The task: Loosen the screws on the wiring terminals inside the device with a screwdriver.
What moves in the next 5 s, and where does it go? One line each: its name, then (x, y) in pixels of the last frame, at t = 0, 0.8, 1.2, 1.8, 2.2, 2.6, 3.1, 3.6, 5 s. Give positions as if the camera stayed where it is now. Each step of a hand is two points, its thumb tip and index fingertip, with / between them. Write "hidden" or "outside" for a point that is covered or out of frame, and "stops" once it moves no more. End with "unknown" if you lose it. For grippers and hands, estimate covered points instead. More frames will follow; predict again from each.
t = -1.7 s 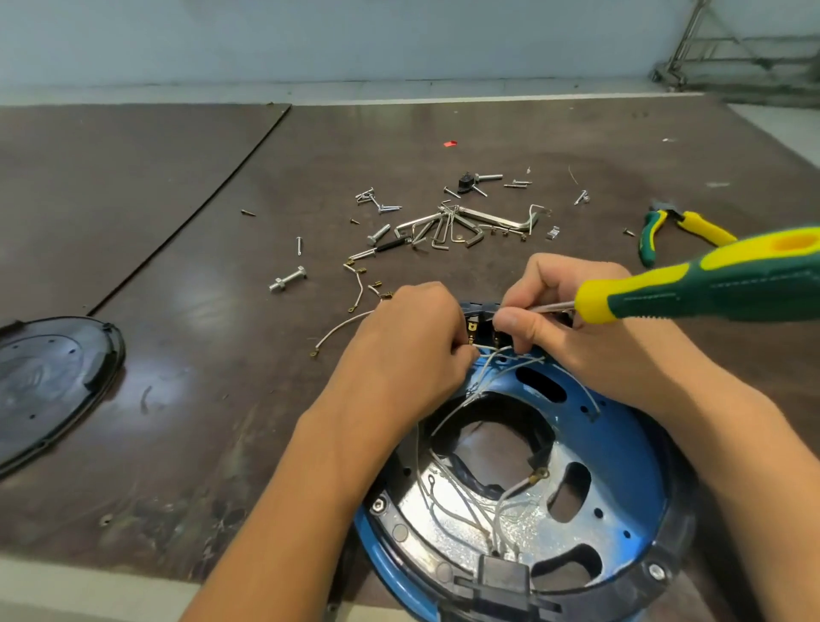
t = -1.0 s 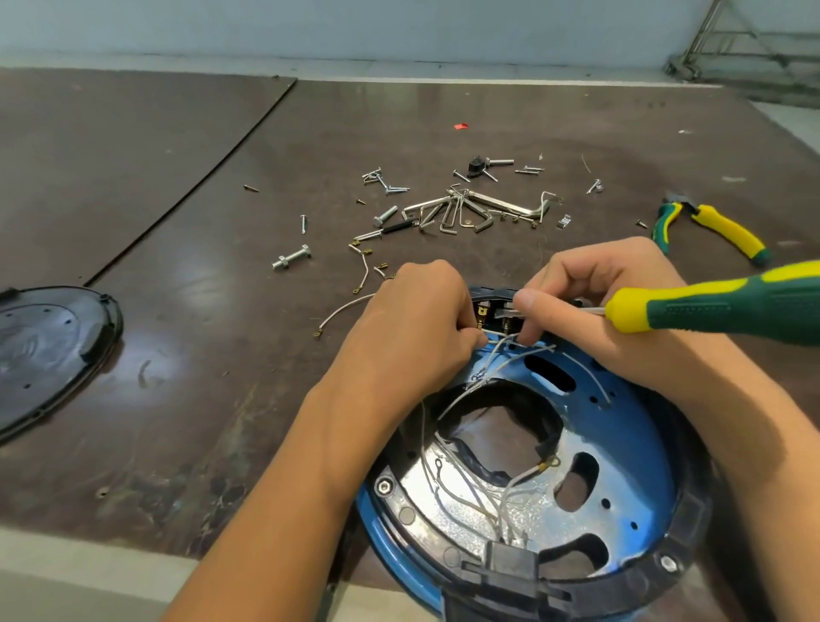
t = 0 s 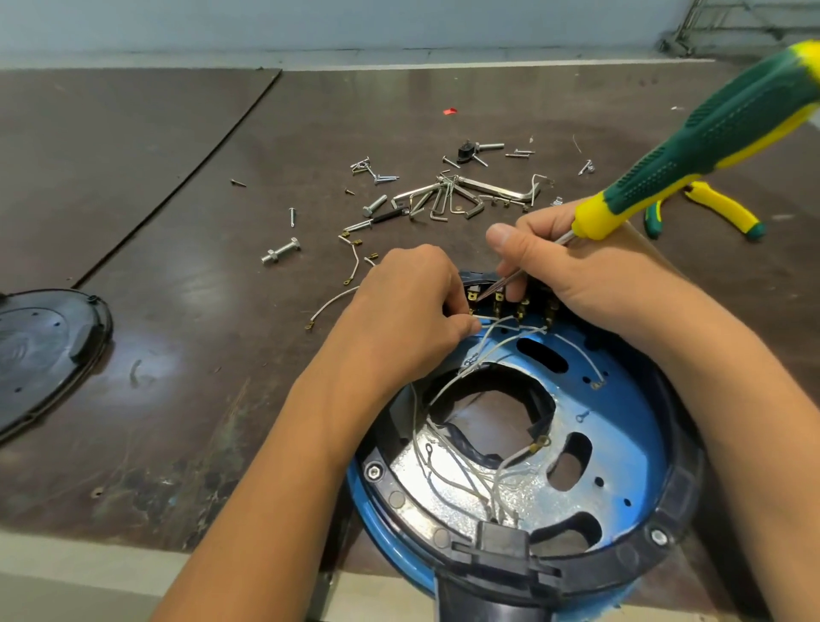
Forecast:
green and yellow screwdriver: (653, 177) (673, 212) (700, 262) (684, 262) (688, 240) (685, 234) (681, 232) (682, 284) (683, 234)
left hand: (486, 314)/(465, 322) (495, 291)/(489, 290) (496, 293)/(494, 289) (490, 311)/(467, 313) (489, 310)/(466, 315) (491, 315)/(468, 319) (490, 315)/(474, 322) (487, 317)/(473, 324) (482, 320)/(475, 318)
right hand: (488, 227)/(500, 276) (510, 245)/(505, 256) (637, 254)/(592, 217) (594, 218)/(554, 272) (588, 217)/(578, 271) (607, 216)/(592, 252) (605, 219)/(594, 255) (589, 251)/(567, 284) (605, 208)/(596, 252)

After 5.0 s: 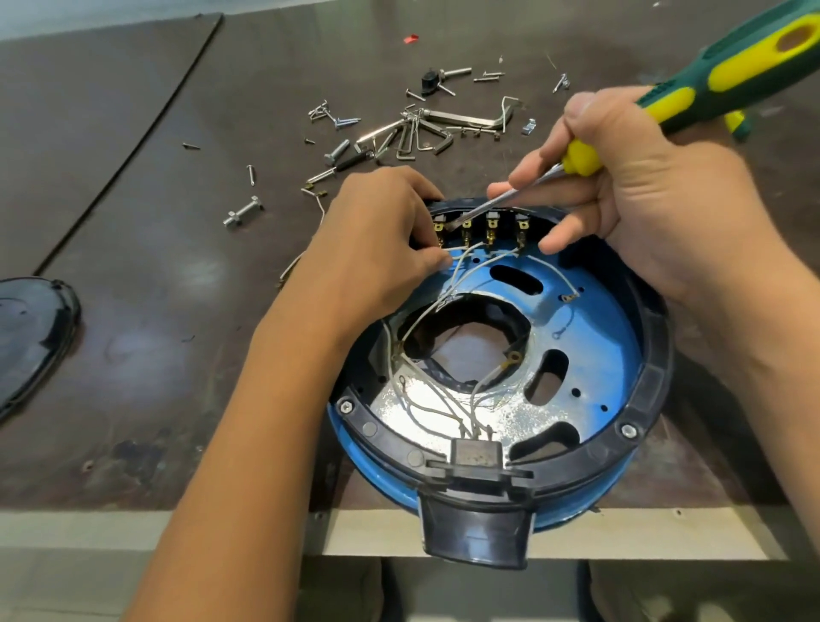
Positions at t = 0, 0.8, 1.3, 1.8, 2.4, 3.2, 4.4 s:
green and yellow screwdriver: (643, 121) (634, 115) (635, 115) (627, 111) (627, 111) (648, 111) (699, 124)
right hand: (560, 104)/(552, 155) (562, 96)/(553, 142) (560, 102)/(551, 142) (559, 104)/(552, 142) (558, 110)/(552, 144) (559, 88)/(564, 132) (617, 78)/(598, 144)

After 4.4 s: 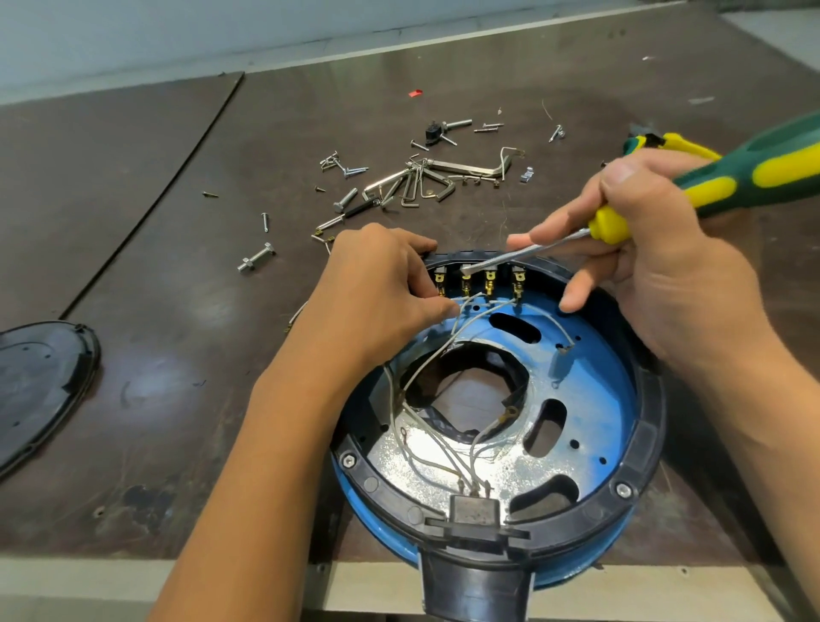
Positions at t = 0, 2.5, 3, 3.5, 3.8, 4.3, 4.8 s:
green and yellow screwdriver: (673, 203) hidden hidden (656, 230) (661, 233) (662, 229) (665, 218)
left hand: (457, 304)/(442, 310) (461, 297)/(463, 298) (459, 297)/(462, 300) (465, 307)/(464, 307) stops

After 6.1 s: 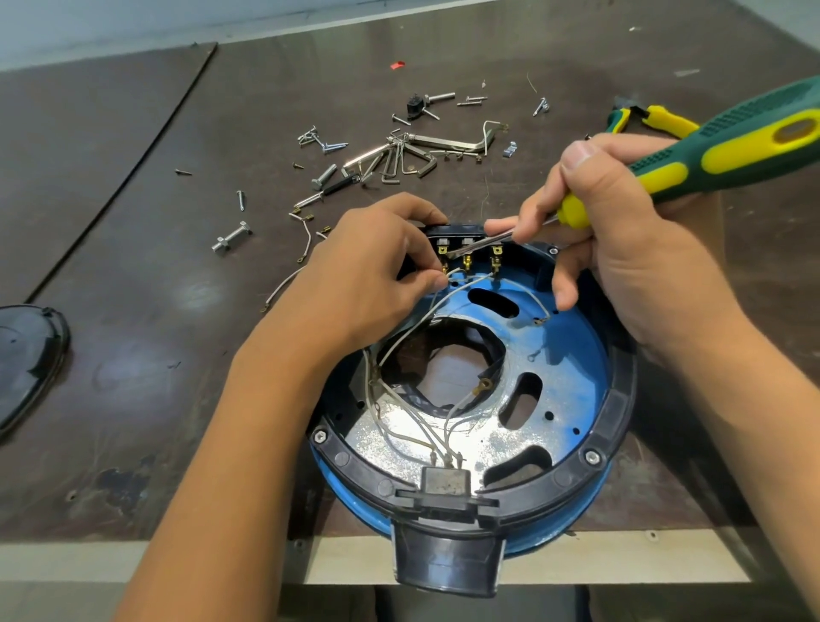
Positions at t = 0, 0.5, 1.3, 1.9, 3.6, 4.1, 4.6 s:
green and yellow screwdriver: (638, 183) (642, 180) (628, 150) (641, 152) (658, 223) (658, 232) (658, 242)
right hand: (554, 139)/(551, 210) (559, 139)/(551, 207) (567, 133)/(559, 178) (580, 101)/(561, 175) (571, 162)/(552, 236) unknown

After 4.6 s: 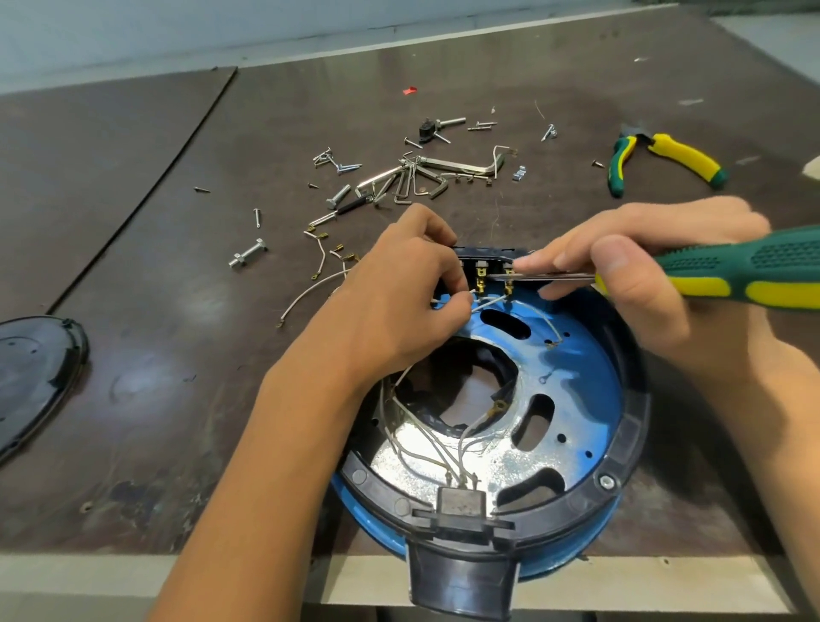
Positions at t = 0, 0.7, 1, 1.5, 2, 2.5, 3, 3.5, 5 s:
green and yellow screwdriver: (670, 274) (700, 269) (686, 272) (701, 212) (689, 195) (684, 192) (697, 210) stops
left hand: (472, 294)/(464, 305) (481, 269)/(462, 288) (482, 293)/(481, 294) (482, 296)/(479, 302) (465, 298)/(468, 307) (478, 299)/(472, 308) (473, 299)/(467, 307) (475, 299)/(471, 303) (475, 293)/(473, 302)
right hand: (567, 228)/(540, 271) (560, 298)/(535, 285) (546, 302)/(515, 276) (586, 212)/(598, 254) (593, 198)/(583, 230) (608, 153)/(587, 227) (600, 182)/(590, 249) (604, 181)/(610, 236) (597, 190)/(604, 241)

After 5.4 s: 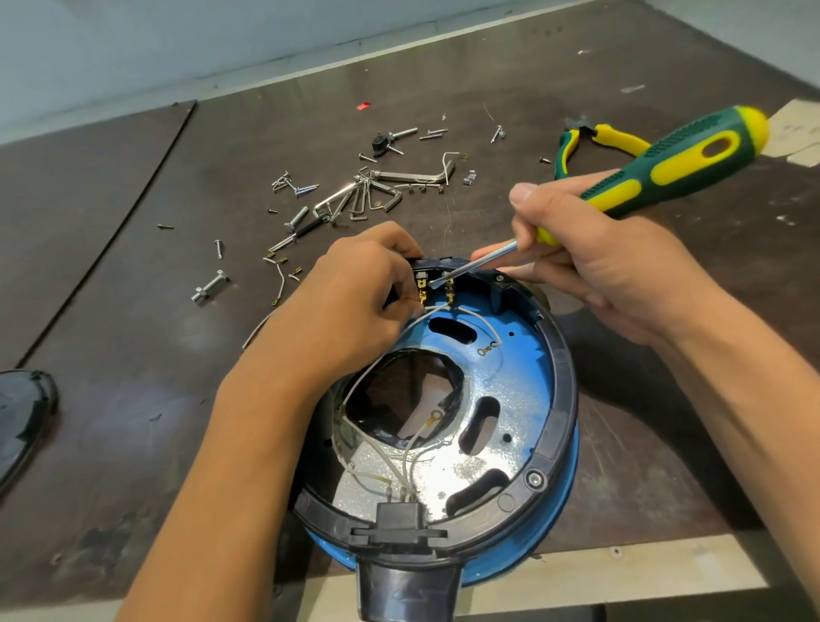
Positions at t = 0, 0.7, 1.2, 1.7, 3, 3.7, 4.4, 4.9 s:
green and yellow screwdriver: (596, 203) (602, 216) (602, 214) (606, 220) (597, 207) (592, 208) (590, 205) (615, 214)
right hand: (512, 193)/(528, 244) (520, 195)/(523, 251) (516, 194)/(527, 255) (526, 191)/(527, 254) (518, 194)/(530, 246) (522, 195)/(535, 241) (521, 195)/(537, 234) (564, 159)/(563, 234)

